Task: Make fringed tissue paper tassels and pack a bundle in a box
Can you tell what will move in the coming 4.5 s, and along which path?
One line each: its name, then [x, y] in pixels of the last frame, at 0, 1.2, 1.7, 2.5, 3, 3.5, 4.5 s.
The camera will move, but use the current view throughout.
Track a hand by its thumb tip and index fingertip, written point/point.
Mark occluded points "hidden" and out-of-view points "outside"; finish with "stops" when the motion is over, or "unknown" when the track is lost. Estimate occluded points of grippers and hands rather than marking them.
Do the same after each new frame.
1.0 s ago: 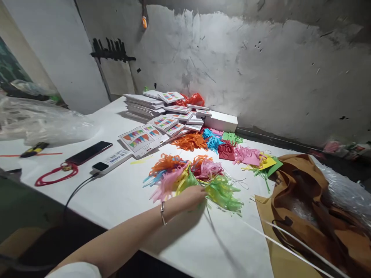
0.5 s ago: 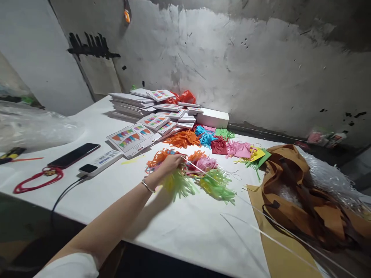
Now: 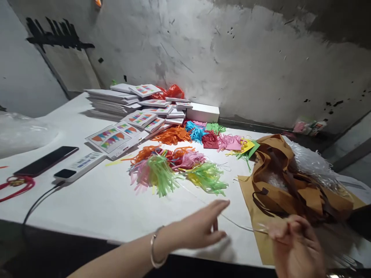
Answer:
multicolored tissue tassel garland on white string: [173, 170] [179, 168] [173, 169] [175, 168] [170, 160] [173, 170] [179, 168]
left hand: [219, 230]/[230, 200] [143, 174]/[145, 177] [146, 197]/[150, 191] [157, 164]/[158, 164] [203, 172]/[204, 174] [213, 205]/[215, 204] [170, 157]/[166, 160]
right hand: [301, 226]/[290, 220] [318, 227]/[315, 233] [244, 187]/[242, 194] [206, 156]/[209, 157] [240, 160]/[240, 164] [234, 200]/[231, 196] [211, 168]/[213, 173]

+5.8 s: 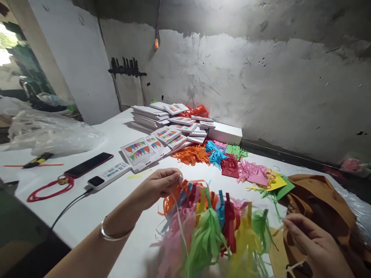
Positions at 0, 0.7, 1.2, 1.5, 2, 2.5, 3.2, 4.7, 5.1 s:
multicolored tissue tassel garland on white string: [209, 228] [208, 219] [210, 220] [209, 225] [209, 202] [212, 208] [207, 232] [139, 182] [176, 217]
left hand: [181, 174]/[178, 185] [181, 176]/[182, 184] [183, 174]/[184, 183] [192, 176]/[187, 183] [215, 226]/[214, 238] [217, 230]/[222, 237] [225, 226]/[225, 217] [158, 158]/[159, 162] [200, 192]/[199, 198]
right hand: [287, 223]/[288, 221] [275, 211]/[276, 211] [283, 212]/[282, 210] [272, 201]/[274, 203] [222, 222]/[218, 239] [220, 245]/[219, 260] [245, 239]/[244, 256] [305, 194]/[305, 198] [199, 194]/[201, 202]

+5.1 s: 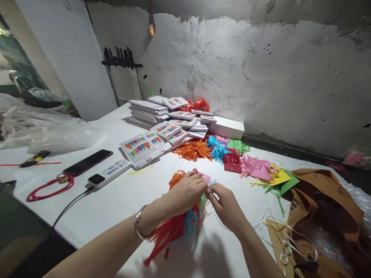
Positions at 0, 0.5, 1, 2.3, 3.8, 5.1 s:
multicolored tissue tassel garland on white string: [181, 215] [186, 223] [198, 241] [205, 249] [216, 256] [186, 243]
left hand: [204, 189]/[204, 195] [204, 197]/[206, 196] [216, 247]/[215, 183] [217, 247]/[218, 195] [232, 256]/[233, 224] unknown
right hand: [204, 191]/[206, 200] [219, 199]/[221, 206] [208, 224]/[207, 225] [214, 215]/[214, 224] [218, 209]/[217, 210] [245, 210]/[244, 210]

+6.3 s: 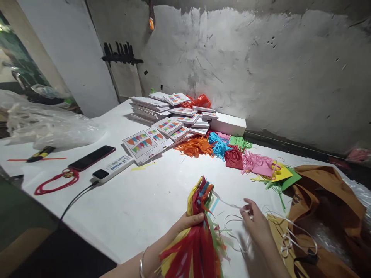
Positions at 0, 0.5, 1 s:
left hand: [205, 217]/[212, 216] [212, 228]/[213, 196] [208, 221]/[211, 200]
right hand: [242, 209]/[241, 204] [209, 236]/[204, 225] [218, 227]/[219, 199]

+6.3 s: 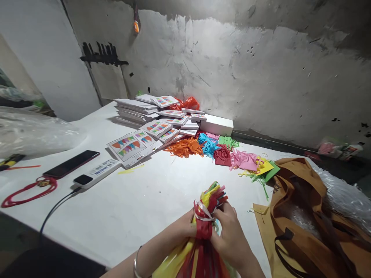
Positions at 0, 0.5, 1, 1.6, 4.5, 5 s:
multicolored tissue tassel garland on white string: [203, 238] [200, 242] [211, 243] [212, 238] [215, 240] [215, 240]
left hand: [214, 231]/[221, 196] [209, 220]/[220, 207] [214, 227]/[215, 212] [187, 206]/[189, 198] unknown
right hand: [210, 226]/[206, 223] [212, 247]/[205, 241] [219, 206]/[213, 203] [184, 223]/[204, 201] unknown

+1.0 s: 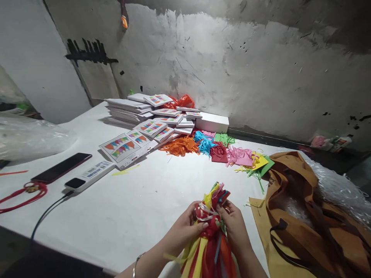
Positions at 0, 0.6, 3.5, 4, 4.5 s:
left hand: [209, 222]/[211, 207] [183, 204]/[185, 195] outside unknown
right hand: [215, 202]/[209, 199] [181, 221]/[201, 197] unknown

